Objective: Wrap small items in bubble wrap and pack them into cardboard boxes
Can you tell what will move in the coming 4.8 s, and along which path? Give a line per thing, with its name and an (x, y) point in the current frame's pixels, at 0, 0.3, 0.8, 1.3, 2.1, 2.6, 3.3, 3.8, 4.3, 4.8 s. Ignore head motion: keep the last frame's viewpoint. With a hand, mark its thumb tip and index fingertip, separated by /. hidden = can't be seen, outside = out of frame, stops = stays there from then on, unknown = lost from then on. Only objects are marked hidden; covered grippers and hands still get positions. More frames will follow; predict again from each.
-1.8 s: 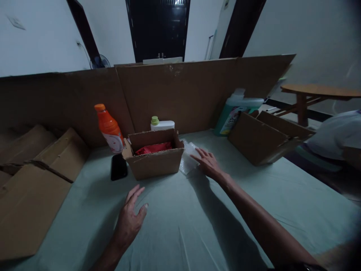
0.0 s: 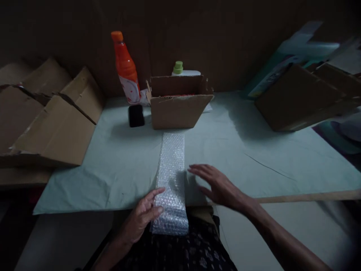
long bubble wrap strip: (171, 183) (172, 180) (173, 163) (173, 165) (173, 161) (173, 166) (170, 166) (168, 178) (191, 163) (175, 91)
left hand: (163, 205)/(164, 187) (155, 189)/(162, 186) (161, 194)/(167, 182) (160, 190)/(169, 183) (165, 181)/(168, 172) (163, 178)/(165, 169) (160, 174)/(155, 162) (162, 173)/(157, 162) (164, 136)/(154, 117) (162, 114)/(164, 111)
right hand: (198, 183)/(186, 171) (188, 202)/(178, 188) (182, 177)/(184, 160) (185, 182)/(187, 165) (180, 183)/(175, 178) (179, 185)/(175, 177) (180, 174)/(175, 168) (176, 181)/(174, 168) (200, 156)/(197, 156) (184, 79)/(178, 79)

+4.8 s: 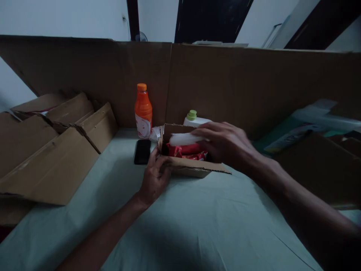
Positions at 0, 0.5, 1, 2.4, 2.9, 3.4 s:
cardboard box with red packets: (192, 154) (190, 153) (191, 154) (290, 266) (307, 258) outside
long bubble wrap strip: (185, 139) (169, 153) (211, 209) (211, 209) (211, 209) hidden
left hand: (168, 166)/(172, 162) (167, 167)/(171, 163) (163, 168)/(152, 148) (228, 257)/(217, 237) (237, 243)/(226, 224) (231, 260)/(227, 236)
right hand: (198, 139)/(191, 137) (170, 153)/(163, 152) (230, 174)/(235, 161) outside unknown

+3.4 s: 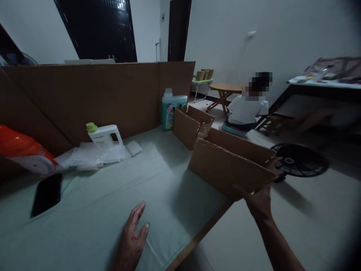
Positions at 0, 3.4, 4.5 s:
cardboard box with red packets: (232, 164) (195, 158) (195, 158)
cardboard box with white and purple packs: hidden (59, 235) (101, 190)
short bubble wrap sheet: hidden (87, 156) (101, 148)
right hand: (233, 179)/(258, 169) (99, 232)/(101, 208) (114, 141)/(121, 143)

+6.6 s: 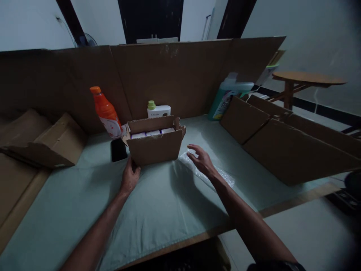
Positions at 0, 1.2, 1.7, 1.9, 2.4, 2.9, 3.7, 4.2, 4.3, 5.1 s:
cardboard box with white and purple packs: (155, 142) (156, 141) (156, 141) (156, 141) (156, 141) (156, 141) (156, 141) (156, 141) (156, 141) (134, 173)
short bubble wrap sheet: (209, 169) (161, 197) (165, 198) (165, 198) (164, 174) (153, 129) (157, 136) (239, 115) stops
left hand: (138, 167)/(134, 155) (140, 205)/(143, 192) (138, 203)/(139, 195) (137, 205)/(135, 205) (131, 188)/(139, 179) (128, 132)/(131, 137) (137, 130)/(140, 135) (116, 136)/(116, 131) (125, 149)/(117, 140) (120, 188)/(111, 179)
right hand: (187, 153)/(185, 147) (166, 195)/(159, 190) (202, 189)/(199, 184) (190, 192)/(190, 191) (191, 171)/(182, 165) (174, 124)/(168, 124) (171, 123)/(168, 126) (189, 128)/(187, 127) (184, 139)/(184, 131) (168, 184)/(164, 164)

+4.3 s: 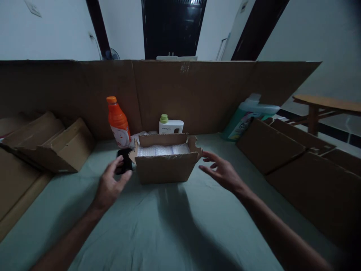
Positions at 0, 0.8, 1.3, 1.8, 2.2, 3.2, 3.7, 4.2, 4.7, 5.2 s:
cardboard box with white and purple packs: (166, 160) (137, 197) (228, 188) (232, 185) (242, 168) (253, 149) (252, 151) (252, 151) (248, 149) (248, 149)
left hand: (130, 167)/(124, 154) (118, 215)/(110, 198) (196, 187)/(193, 167) (206, 199)/(196, 177) (229, 194)/(219, 168) (248, 175)/(233, 153) (247, 178)/(234, 156) (244, 176)/(236, 158) (240, 182)/(238, 166) (246, 225)/(244, 206)
right hand: (198, 163)/(197, 153) (175, 218)/(173, 193) (252, 221)/(256, 216) (251, 226)/(260, 204) (249, 201)/(274, 185) unknown

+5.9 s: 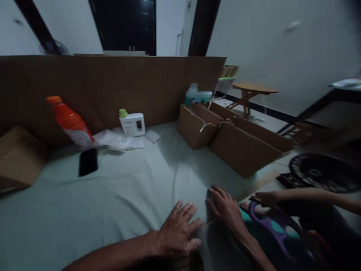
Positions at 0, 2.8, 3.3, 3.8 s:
cardboard box with red and white pouches: (20, 158) (109, 196) (106, 192) (104, 189)
right hand: (208, 197)/(206, 190) (131, 200)/(137, 198) (150, 163)/(147, 160) (160, 133)/(160, 134)

